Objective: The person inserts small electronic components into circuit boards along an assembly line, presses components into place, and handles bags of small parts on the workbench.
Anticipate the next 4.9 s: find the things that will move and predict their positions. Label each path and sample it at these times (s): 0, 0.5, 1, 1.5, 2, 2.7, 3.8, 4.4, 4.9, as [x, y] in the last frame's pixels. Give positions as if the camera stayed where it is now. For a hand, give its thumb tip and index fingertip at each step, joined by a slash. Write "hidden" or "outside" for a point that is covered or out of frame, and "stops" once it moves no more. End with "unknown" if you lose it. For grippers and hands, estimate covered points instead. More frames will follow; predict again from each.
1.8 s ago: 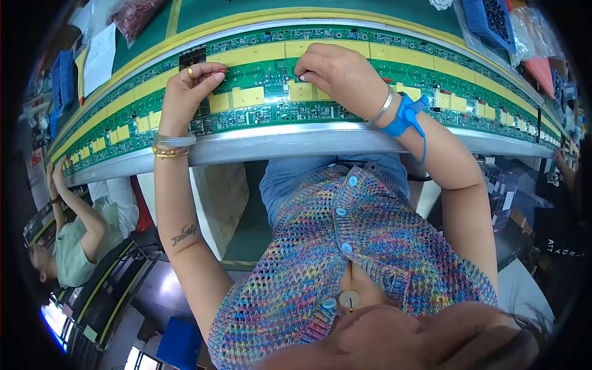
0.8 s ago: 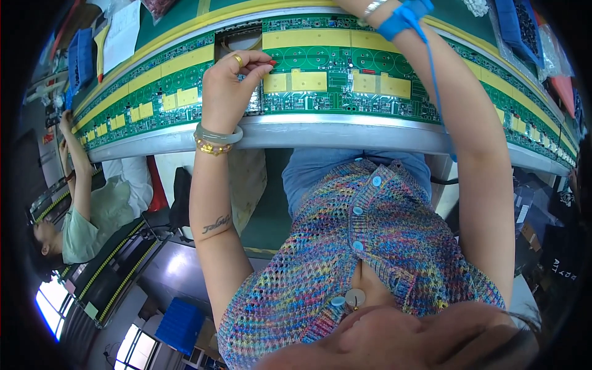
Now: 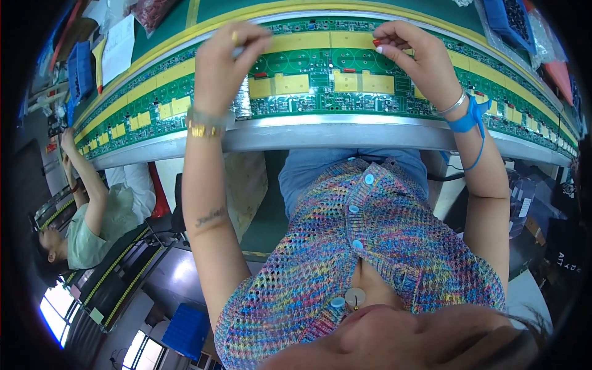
green circuit board panel with yellow tape: [331, 65] [331, 65] [331, 65] [314, 64] [312, 65] [298, 66] stops
red capacitor 3: [377, 43] [381, 85] [367, 91] [370, 98] stops
red capacitor 4: hidden hidden [269, 50] [275, 89] [280, 93] [288, 100] stops
small white connector 1: hidden hidden hidden hidden hidden hidden [334, 70] [322, 97] [362, 95]
left hand: [267, 45]/[268, 33] outside [286, 46]/[293, 37] [286, 94]/[288, 81] [287, 97]/[289, 86] [361, 11]/[355, 4] [371, 77]/[374, 65] [358, 105]/[358, 96] [390, 101]/[393, 90]
right hand: [384, 48]/[378, 38] [404, 86]/[402, 80] [392, 94]/[390, 88] [390, 100]/[388, 95] [385, 89]/[379, 69] [392, 94]/[388, 77] [503, 12]/[500, 6] [465, 53]/[468, 46] [479, 59]/[478, 50]

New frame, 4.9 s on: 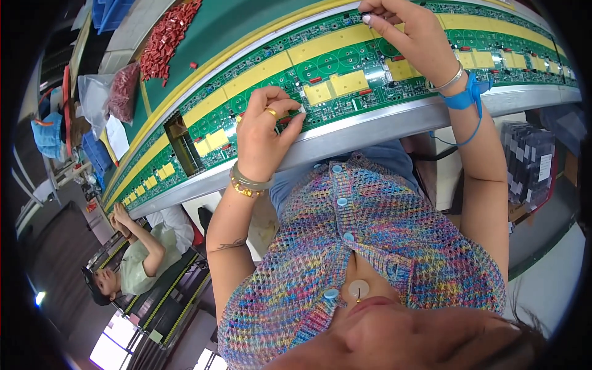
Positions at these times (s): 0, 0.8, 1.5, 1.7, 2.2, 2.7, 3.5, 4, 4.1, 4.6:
small white connector 1: [302, 109] [307, 106] [260, 117] stops
small black capacitor 1: [362, 16] [365, 18] [362, 43] [346, 77] [323, 109] [317, 106] hidden hidden hidden hidden
small white connector 2: hidden hidden hidden hidden [205, 136] [204, 143] [240, 144] [263, 120] stops
left hand: [302, 116]/[297, 106] [308, 111]/[303, 101] outside outside [202, 135]/[208, 131] [199, 143]/[204, 136] [240, 149]/[234, 139] [263, 128]/[260, 119] stops
right hand: [376, 19]/[372, 8] [378, 22]/[374, 11] [368, 52]/[365, 40] [352, 82]/[351, 70] [334, 111]/[324, 104] [335, 110]/[319, 102] outside outside outside [328, 98]/[324, 87]

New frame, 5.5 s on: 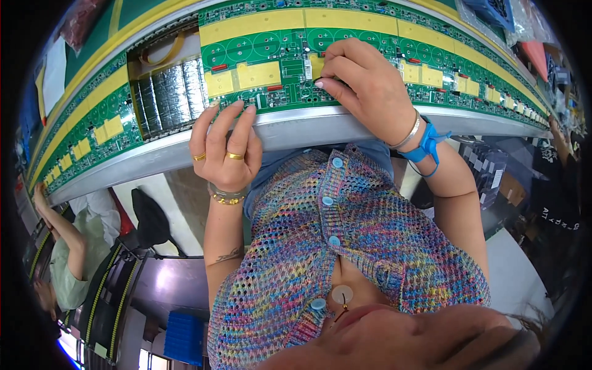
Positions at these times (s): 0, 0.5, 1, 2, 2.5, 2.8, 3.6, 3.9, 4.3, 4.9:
green circuit board panel with yellow tape: [305, 51] [304, 51] [332, 41] stops
left hand: [241, 126]/[252, 109] [249, 126]/[257, 108] [248, 127]/[255, 108] [216, 110]/[200, 100] [220, 108]/[195, 112] [445, 133]/[515, 144] [227, 118]/[219, 92] stops
right hand: [325, 87]/[332, 76] [324, 87]/[330, 78] [317, 87]/[325, 79] [533, 258]/[541, 249] [534, 236]/[539, 227] [537, 226]/[541, 216] [378, 118]/[391, 101] [377, 116]/[381, 100] [374, 112]/[377, 100] [371, 115]/[376, 110]

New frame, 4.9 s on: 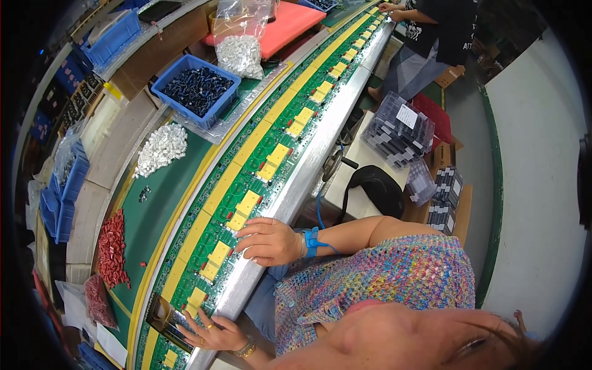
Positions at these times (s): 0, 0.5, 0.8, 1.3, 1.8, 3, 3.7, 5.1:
green circuit board panel with yellow tape: [192, 262] [192, 262] [192, 262] [192, 262] [198, 251] [191, 271] stops
second green circuit board panel with yellow tape: [157, 361] [157, 361] [157, 361] [157, 361] [157, 361] [160, 353] [166, 334] [167, 330]
small black capacitor 3: hidden hidden hidden hidden hidden hidden [141, 252] [143, 199]
left hand: [210, 319]/[198, 311] [212, 317]/[198, 311] [212, 317]/[197, 311] [221, 314]/[199, 307] [232, 307]/[204, 297] [199, 349]/[178, 353] [222, 323]/[192, 323] [215, 324]/[192, 323]
right hand: [254, 260]/[249, 257] [255, 260]/[250, 258] [255, 260]/[250, 259] [255, 261]/[250, 260] [253, 263]/[248, 262] [199, 230]/[187, 228] [144, 249]/[139, 244] [138, 203]/[137, 199]

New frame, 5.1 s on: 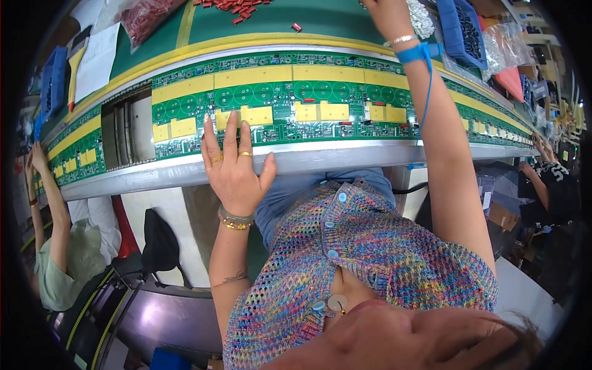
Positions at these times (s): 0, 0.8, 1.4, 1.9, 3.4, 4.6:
small black capacitor 3: [363, 5] [212, 55] [209, 63] hidden hidden hidden
left hand: [269, 152]/[245, 125] [273, 149]/[251, 123] [275, 150]/[252, 125] [270, 148]/[248, 120] [156, 123]/[158, 115] [159, 117]/[158, 110]
right hand: outside [217, 53]/[220, 49] [219, 57]/[215, 54] [247, 27]/[246, 20] [233, 98]/[232, 94] [256, 27]/[261, 21]

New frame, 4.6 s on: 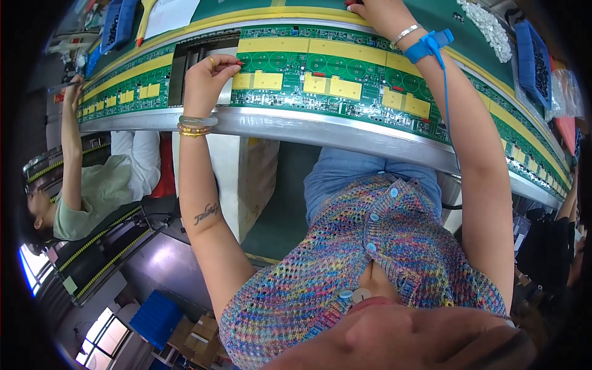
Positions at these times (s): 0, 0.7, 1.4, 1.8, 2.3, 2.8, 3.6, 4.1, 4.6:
red capacitor 7: [350, 4] [352, 8] [360, 91] [353, 97] [351, 95] [346, 100] hidden hidden hidden
red capacitor 8: hidden hidden hidden [324, 41] [277, 81] [262, 88] [271, 91] hidden hidden
left hand: [237, 68]/[236, 61] [239, 71]/[243, 64] [345, 9]/[344, 5] [322, 46]/[323, 36] [274, 85]/[276, 75] [257, 93]/[258, 83] [264, 92]/[266, 84] [232, 87]/[235, 81] [227, 90]/[213, 96]
right hand: [352, 7]/[356, 2] [367, 8]/[372, 4] [365, 92]/[363, 84] [361, 98]/[360, 93] [356, 98]/[355, 93] [359, 107]/[352, 99] [346, 105]/[347, 85] [318, 103]/[326, 91] [317, 106]/[326, 81]

